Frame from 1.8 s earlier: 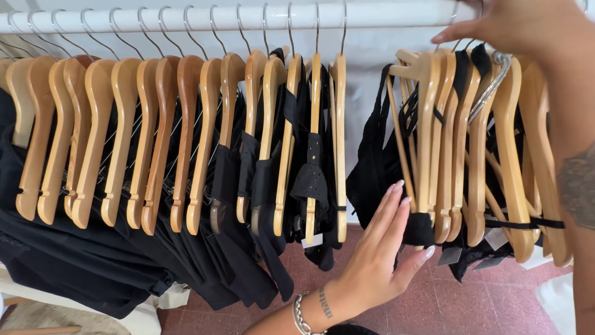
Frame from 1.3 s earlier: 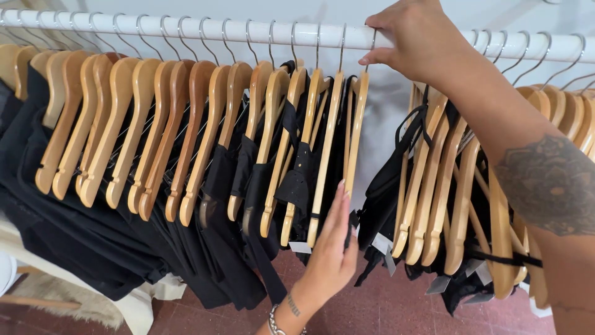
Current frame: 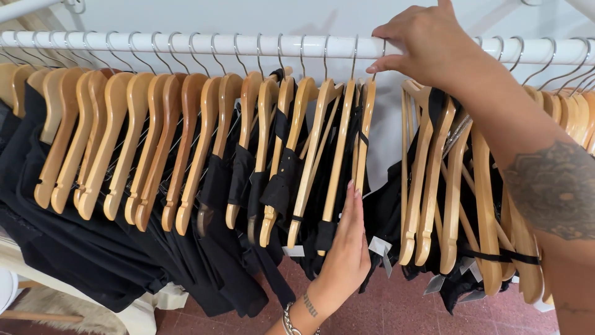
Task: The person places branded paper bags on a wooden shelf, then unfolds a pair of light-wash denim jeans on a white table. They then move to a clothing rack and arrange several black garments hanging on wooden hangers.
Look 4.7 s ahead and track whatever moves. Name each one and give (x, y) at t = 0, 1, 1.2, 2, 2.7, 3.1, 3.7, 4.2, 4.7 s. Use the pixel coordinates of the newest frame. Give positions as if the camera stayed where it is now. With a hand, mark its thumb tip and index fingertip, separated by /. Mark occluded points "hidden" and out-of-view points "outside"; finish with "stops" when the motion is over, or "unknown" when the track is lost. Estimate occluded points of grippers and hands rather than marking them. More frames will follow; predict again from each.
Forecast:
wooden hanger with black shoulder-strap garment: (416, 177) (400, 168) (380, 166) (365, 169) stops
wooden hanger with black shoulder-strap garment: (432, 177) (432, 177) (432, 177) (428, 170) (389, 165) (381, 169) stops
wooden hanger with silver-strapped black garment: (454, 181) (454, 181) (454, 181) (454, 181) (454, 181) (454, 181) (405, 172) stops
wooden hanger with black spaghetti-strap garment: (484, 195) (484, 195) (484, 195) (484, 195) (484, 195) (484, 195) (484, 195) (485, 185) (438, 173)
left hand: (361, 237)/(357, 192) (401, 238)/(394, 197) (373, 239)/(372, 191) (423, 256)/(418, 211) (383, 252)/(385, 202) (414, 267)/(406, 220) (400, 258)/(404, 209) (407, 272)/(409, 225) (441, 253)/(426, 214)
right hand: (370, 73)/(377, 38) (420, 79)/(428, 36) (396, 76)/(403, 34) (461, 78)/(470, 38) (402, 73)/(409, 31) (473, 65)/(483, 27) (420, 72)/(431, 37) (486, 85)/(504, 37) (446, 77)/(455, 40)

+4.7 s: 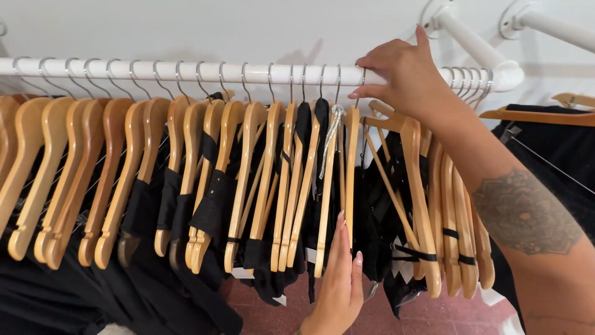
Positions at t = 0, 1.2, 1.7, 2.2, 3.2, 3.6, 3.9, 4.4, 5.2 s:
wooden hanger with black spaghetti-strap garment: (351, 184) (341, 192) stops
darker wooden hanger with black garment: (416, 194) (380, 182) (367, 186) (365, 185) (361, 190) stops
wooden hanger with wide-strapped black garment: (426, 192) (426, 192) (426, 192) (420, 187) (376, 184) (376, 186) stops
wooden clip hanger with tagged black garment: hidden (437, 195) (437, 195) (437, 195) (437, 195) (437, 195) (435, 195) (402, 189) (396, 191)
left hand: (360, 258)/(344, 223) (393, 268)/(392, 230) (370, 274)/(377, 227) (403, 271)/(391, 231) (385, 260)/(381, 225) (388, 262)/(386, 228) (417, 280)/(409, 235) (413, 278)/(404, 239) (434, 298)/(428, 255)
right hand: (354, 99)/(358, 67) (380, 104)/(386, 66) (369, 105)/(370, 64) (432, 103)/(436, 70) (386, 103)/(389, 63) (405, 91)/(406, 42) (449, 101)/(452, 70) (416, 100)/(416, 67) (459, 101)/(460, 72)

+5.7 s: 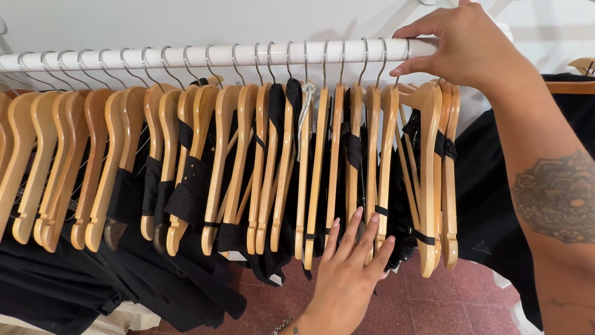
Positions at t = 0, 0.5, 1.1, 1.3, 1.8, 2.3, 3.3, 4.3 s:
wooden hanger with narrow-strapped black garment: (428, 179) (433, 179) (403, 176) stops
amber wooden hanger with black garment: (439, 173) (439, 173) (439, 173) (439, 173) (424, 176) (412, 175) (412, 168) (412, 168)
wooden hanger with black sequined garment: (450, 174) (450, 174) (450, 174) (450, 174) (437, 176) (439, 176) (429, 168) (433, 163)
left hand: (385, 272)/(395, 238) (397, 283)/(395, 238) (402, 272)/(412, 227) (413, 284)/(411, 229) (412, 276)/(420, 229) (421, 273)/(434, 236) (435, 265)/(433, 251) (446, 272)/(456, 240)
right hand: (397, 77)/(400, 36) (446, 71)/(447, 41) (414, 74)/(419, 35) (446, 68)/(450, 26) (440, 73)/(441, 35) (453, 77)/(463, 37) (450, 74)/(450, 43) (469, 46)/(480, 7)

